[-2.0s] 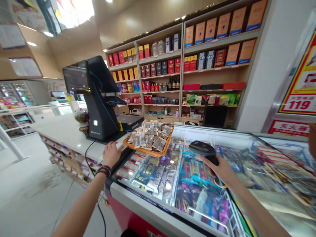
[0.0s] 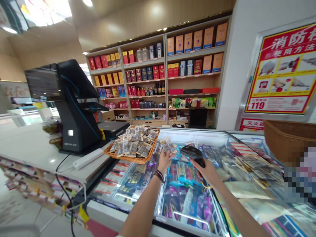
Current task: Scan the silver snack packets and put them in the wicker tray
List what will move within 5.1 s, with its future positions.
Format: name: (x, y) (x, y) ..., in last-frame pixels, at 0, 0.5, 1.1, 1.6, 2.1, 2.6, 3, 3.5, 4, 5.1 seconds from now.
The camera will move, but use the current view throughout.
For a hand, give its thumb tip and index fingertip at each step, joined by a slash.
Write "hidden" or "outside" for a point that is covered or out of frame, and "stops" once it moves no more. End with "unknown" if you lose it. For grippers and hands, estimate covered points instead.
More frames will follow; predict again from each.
black handheld barcode scanner: (193, 153) (184, 161) (185, 160) (217, 151) (291, 167) (214, 156) (181, 146) (179, 151) (180, 152) (177, 158)
silver snack packet: (167, 146) (163, 148) (163, 148) (184, 145) (238, 153) hidden hidden hidden hidden hidden
silver snack packet: hidden hidden hidden hidden hidden hidden hidden (138, 140) (162, 141) (161, 147)
left hand: (172, 149)/(169, 147) (168, 151)/(164, 154) (168, 151)/(166, 153) (186, 147)/(183, 148) (242, 159)/(236, 151) (185, 150)/(189, 146) (146, 148)/(148, 143) (148, 151)/(144, 146) (166, 144)/(163, 143) (160, 149)/(161, 149)
right hand: (190, 159)/(195, 167) (184, 168)/(186, 171) (185, 167)/(187, 171) (216, 159)/(221, 166) (283, 171)/(290, 184) (212, 162)/(217, 170) (178, 151)/(182, 157) (175, 157)/(179, 160) (176, 158)/(181, 163) (176, 164)/(181, 169)

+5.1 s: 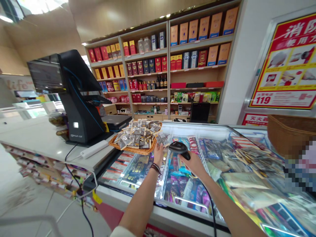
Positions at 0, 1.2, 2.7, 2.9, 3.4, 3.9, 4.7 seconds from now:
black handheld barcode scanner: (180, 149) (267, 156) (181, 142) (180, 144) (185, 143) (186, 148) (192, 145)
silver snack packet: (163, 140) (218, 150) hidden hidden hidden hidden hidden
silver snack packet: hidden hidden (142, 135) (143, 133) (164, 131) (166, 138) (194, 142)
left hand: (163, 141)/(163, 142) (217, 154)/(218, 152) (144, 137)/(138, 130) (146, 138)/(141, 133) (164, 136)/(163, 135) (166, 142)/(164, 141) unknown
right hand: (178, 154)/(183, 160) (260, 161)/(266, 170) (178, 147)/(182, 152) (177, 149)/(181, 154) (181, 149)/(185, 154) (185, 155)/(188, 158) (190, 151)/(193, 156)

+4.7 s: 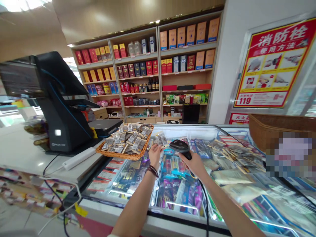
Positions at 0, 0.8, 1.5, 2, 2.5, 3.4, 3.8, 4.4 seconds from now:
black handheld barcode scanner: (181, 147) (256, 151) (185, 143) (178, 146) (176, 149) (177, 150) (177, 150) (243, 147)
silver snack packet: (184, 144) (218, 147) hidden hidden hidden hidden hidden hidden
silver snack packet: hidden hidden (158, 143) (158, 143) (160, 144) (161, 143) (161, 144) (205, 139)
right hand: (179, 153)/(183, 158) (250, 155)/(256, 165) (182, 149)/(186, 154) (175, 152)/(179, 156) (174, 155)/(178, 161) (174, 157)/(179, 163) (174, 157)/(179, 163) (236, 151)/(240, 161)

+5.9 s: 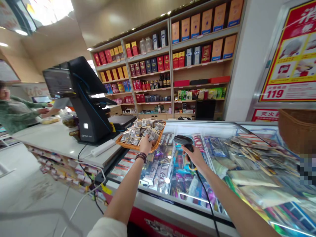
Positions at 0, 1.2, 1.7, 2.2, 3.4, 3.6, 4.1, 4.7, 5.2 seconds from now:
black handheld barcode scanner: (184, 142) (184, 143) (193, 141) (270, 144) (185, 138) (185, 139) (186, 141) stops
silver snack packet: (150, 134) (172, 136) (174, 137) (216, 138) hidden hidden hidden hidden hidden
silver snack packet: hidden hidden hidden hidden hidden (148, 133) (157, 132) (172, 137) (172, 137)
left hand: (153, 141)/(151, 138) (177, 142)/(172, 143) (178, 141)/(175, 142) (223, 140)/(217, 138) (148, 136)/(147, 131) (149, 137)/(147, 133) (156, 137)/(156, 133) (176, 144)/(172, 141) (176, 145)/(172, 141)
right hand: (181, 146)/(184, 151) (181, 149)/(186, 157) (190, 146)/(194, 153) (262, 148)/(266, 159) (181, 142)/(184, 146) (181, 144)/(184, 148) (183, 145)/(186, 151) (184, 147)/(188, 153) (182, 149)/(188, 156)

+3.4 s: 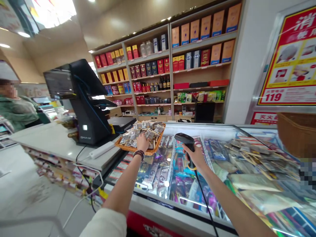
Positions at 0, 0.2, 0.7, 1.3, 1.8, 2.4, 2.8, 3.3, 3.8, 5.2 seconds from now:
black handheld barcode scanner: (186, 140) (185, 142) (186, 144) (188, 144) (186, 146) (186, 146) (226, 143) (294, 157) (212, 149) (185, 145)
silver snack packet: hidden (147, 135) (157, 134) (172, 140) (172, 139) (185, 139) (195, 138) (249, 142) hidden hidden
left hand: (147, 138)/(147, 133) (148, 139)/(147, 135) (156, 139)/(156, 135) (176, 146)/(172, 143) (176, 147)/(171, 144) unknown
right hand: (181, 144)/(185, 148) (181, 146)/(184, 150) (183, 148)/(186, 153) (184, 150)/(189, 156) (183, 151)/(188, 159) (183, 151)/(188, 159) (220, 148)/(225, 156) (282, 161)/(286, 171) (208, 154)/(213, 161) (181, 150)/(185, 156)

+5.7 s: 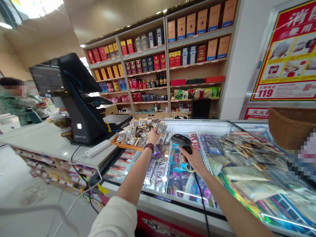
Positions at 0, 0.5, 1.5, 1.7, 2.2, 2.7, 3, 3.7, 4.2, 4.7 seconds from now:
black handheld barcode scanner: (182, 141) (192, 140) (195, 141) (214, 138) (280, 146) (222, 136) (197, 132) (192, 139) (195, 141) (190, 144)
silver snack packet: (161, 128) (177, 137) (183, 137) (185, 137) (226, 146) hidden hidden hidden hidden hidden
silver snack packet: hidden hidden hidden hidden hidden hidden hidden (160, 126) (175, 137) (172, 137)
left hand: (161, 135)/(160, 135) (183, 143)/(178, 143) unknown
right hand: (179, 147)/(183, 152) (189, 146)/(193, 154) (193, 146)/(197, 153) (209, 143)/(214, 151) (272, 150)/(276, 161) (218, 140)/(221, 147) (194, 136)/(196, 143) (188, 143)/(192, 151) (191, 146)/(194, 154) (187, 150)/(191, 157)

